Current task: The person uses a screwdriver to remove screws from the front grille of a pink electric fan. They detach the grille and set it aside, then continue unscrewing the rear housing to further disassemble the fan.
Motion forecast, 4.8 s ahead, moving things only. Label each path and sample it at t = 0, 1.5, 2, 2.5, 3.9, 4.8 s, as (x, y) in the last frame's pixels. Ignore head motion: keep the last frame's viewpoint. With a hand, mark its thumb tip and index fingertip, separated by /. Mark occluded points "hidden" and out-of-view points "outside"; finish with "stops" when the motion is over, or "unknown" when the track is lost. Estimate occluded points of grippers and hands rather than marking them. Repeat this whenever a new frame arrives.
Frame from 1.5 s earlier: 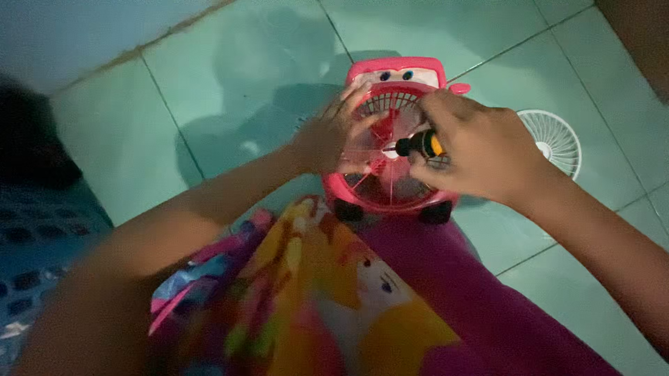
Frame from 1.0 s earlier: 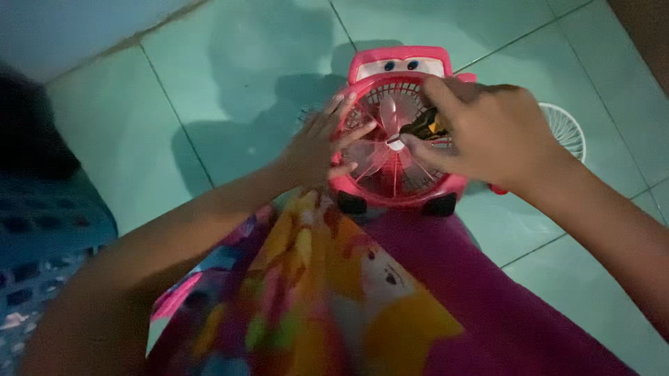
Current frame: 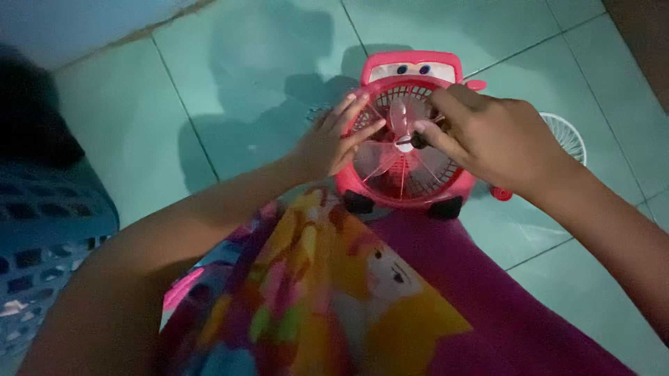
black and yellow screwdriver: (423, 137) (439, 131) (437, 118) (437, 127) (439, 136) (444, 129)
left hand: (356, 149)/(382, 122) (389, 114)/(392, 69) (359, 124)/(331, 97) (355, 145)/(333, 107) (355, 145)/(347, 99) (359, 145)/(319, 90)
right hand: (422, 131)/(439, 109) (434, 143)/(449, 106) (430, 126)/(451, 93) (432, 132)/(446, 101) (431, 151)/(454, 109) (431, 138)/(459, 94)

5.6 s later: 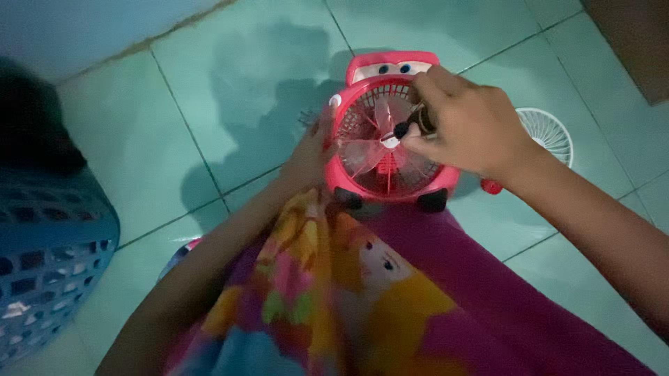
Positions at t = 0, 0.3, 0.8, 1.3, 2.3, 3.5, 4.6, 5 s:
right hand: (412, 130)/(422, 94) (405, 128)/(414, 88) (406, 132)/(414, 103) (407, 137)/(417, 84) (408, 145)/(408, 89) (398, 128)/(398, 71) (409, 125)/(427, 78) (405, 121)/(419, 78)

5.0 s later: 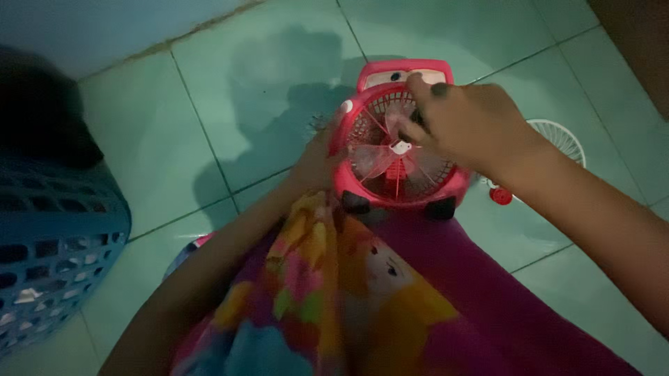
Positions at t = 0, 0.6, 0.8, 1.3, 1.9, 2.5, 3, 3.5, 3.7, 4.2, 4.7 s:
black and yellow screwdriver: (413, 125) (405, 127) (400, 131) (403, 134) (403, 133) (462, 96) (532, 117) (460, 111) (445, 115) (417, 120) (415, 112)
left hand: (348, 151)/(341, 108) (350, 148)/(343, 105) (352, 147)/(343, 103) (353, 149)/(345, 103) (355, 151)/(341, 106) (356, 149)/(353, 112) (394, 158)/(400, 123) (385, 166)/(391, 136) (387, 156)/(391, 129) (394, 161)/(392, 134) (401, 150)/(397, 142)
right hand: (412, 130)/(428, 89) (399, 143)/(397, 112) (407, 141)/(385, 108) (399, 147)/(392, 100) (411, 150)/(393, 110) (469, 114)/(479, 78) (559, 90)/(550, 119) (431, 110)/(447, 116) (422, 118)/(437, 117) (394, 144)/(406, 117) (400, 139)/(390, 108)

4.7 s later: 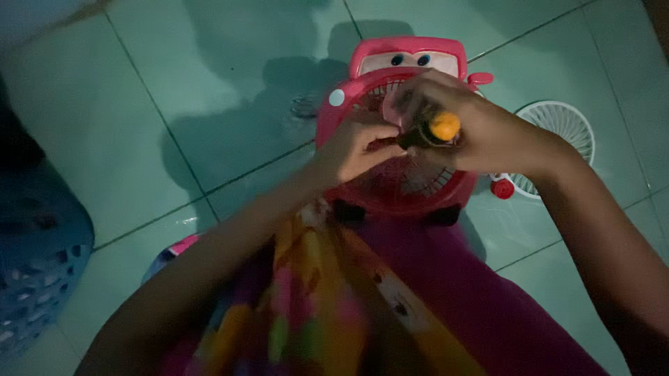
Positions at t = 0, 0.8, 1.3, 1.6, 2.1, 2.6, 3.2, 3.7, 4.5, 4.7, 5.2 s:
black and yellow screwdriver: (431, 131) (419, 111) (374, 98) (369, 101) (346, 75) (420, 98) (436, 79) (433, 97) (529, 87) (640, 82) (612, 118)
small white plastic hub piece: (400, 149) (400, 149) (400, 149) (404, 147) (420, 137) (506, 140) (466, 166) (452, 158) (446, 168) (440, 157) (447, 171)
left hand: (403, 156)/(399, 145) (404, 144)/(410, 114) (387, 127)/(382, 82) (382, 126)/(378, 83) (356, 89)/(357, 68) (428, 127)/(426, 121) (460, 197)/(451, 135) (454, 186)/(439, 141) (451, 196)/(444, 157) (450, 189)/(441, 150) (457, 202)/(422, 180)
right hand: (409, 161)/(399, 125) (414, 155)/(422, 93) (419, 174)/(417, 130) (408, 161)/(407, 139) (424, 152)/(425, 131) (504, 156)/(505, 133) (473, 185)/(475, 162) (475, 177)/(479, 151) (521, 88)/(504, 94) (654, 71)/(629, 89) (570, 101)/(570, 126)

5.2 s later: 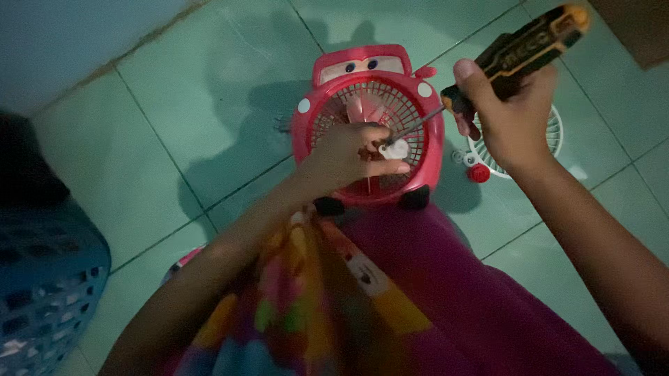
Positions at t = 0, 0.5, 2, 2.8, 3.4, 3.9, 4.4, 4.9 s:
black and yellow screwdriver: (493, 75) (487, 76) (455, 100) (444, 143) (451, 139) (476, 119) (424, 124) (418, 137)
small white plastic hub piece: (394, 149) (395, 149) (361, 115) (365, 121) (369, 125) (373, 128) (392, 150) (392, 158)
left hand: (404, 174)/(375, 161) (408, 172)/(381, 156) (366, 128)/(352, 109) (374, 135)/(357, 108) (371, 137)/(359, 111) (376, 140)/(363, 113) (396, 160)/(389, 140) (397, 170)/(387, 152)
right hand: (456, 66)/(469, 88) (455, 68)/(469, 89) (465, 110)/(467, 92) (451, 172)/(456, 133) (459, 164)/(455, 135) (449, 139)/(463, 138) (401, 143)/(396, 140) (403, 158)/(407, 162)

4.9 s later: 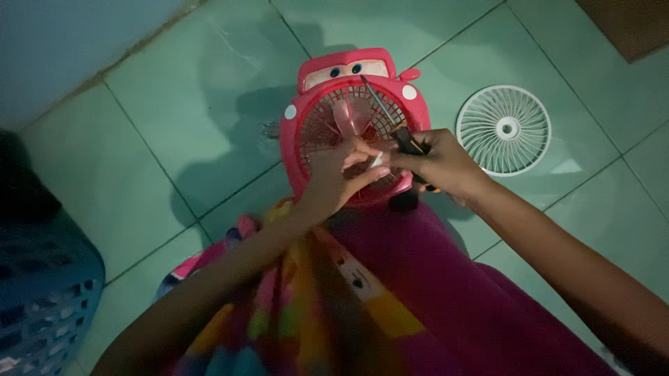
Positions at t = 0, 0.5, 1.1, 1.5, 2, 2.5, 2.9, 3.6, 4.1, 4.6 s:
black and yellow screwdriver: (403, 139) (432, 126) (508, 150) (472, 149) (468, 148) (472, 148) (556, 172) (558, 181) (554, 187) (554, 185)
small white plastic hub piece: (378, 161) (374, 152) (379, 169) (381, 177) (384, 178) (387, 181) (393, 177) (389, 170) stops
left hand: (384, 173)/(373, 156) (382, 159)/(376, 143) (375, 156)/(381, 150) (383, 171)/(382, 167) (380, 168)/(382, 165) (379, 172)/(376, 170) (386, 168)/(380, 167) (378, 159)/(379, 161) (379, 162)/(378, 163) (372, 164)/(374, 164)
right hand: (389, 161)/(394, 165) (420, 146)/(416, 144) (494, 156)/(499, 160) (467, 160)/(478, 157) (469, 159)/(478, 153) (469, 156)/(473, 147) (541, 173)/(546, 176) (544, 179)/(540, 190) (546, 184)/(557, 199) (546, 180)/(593, 192)

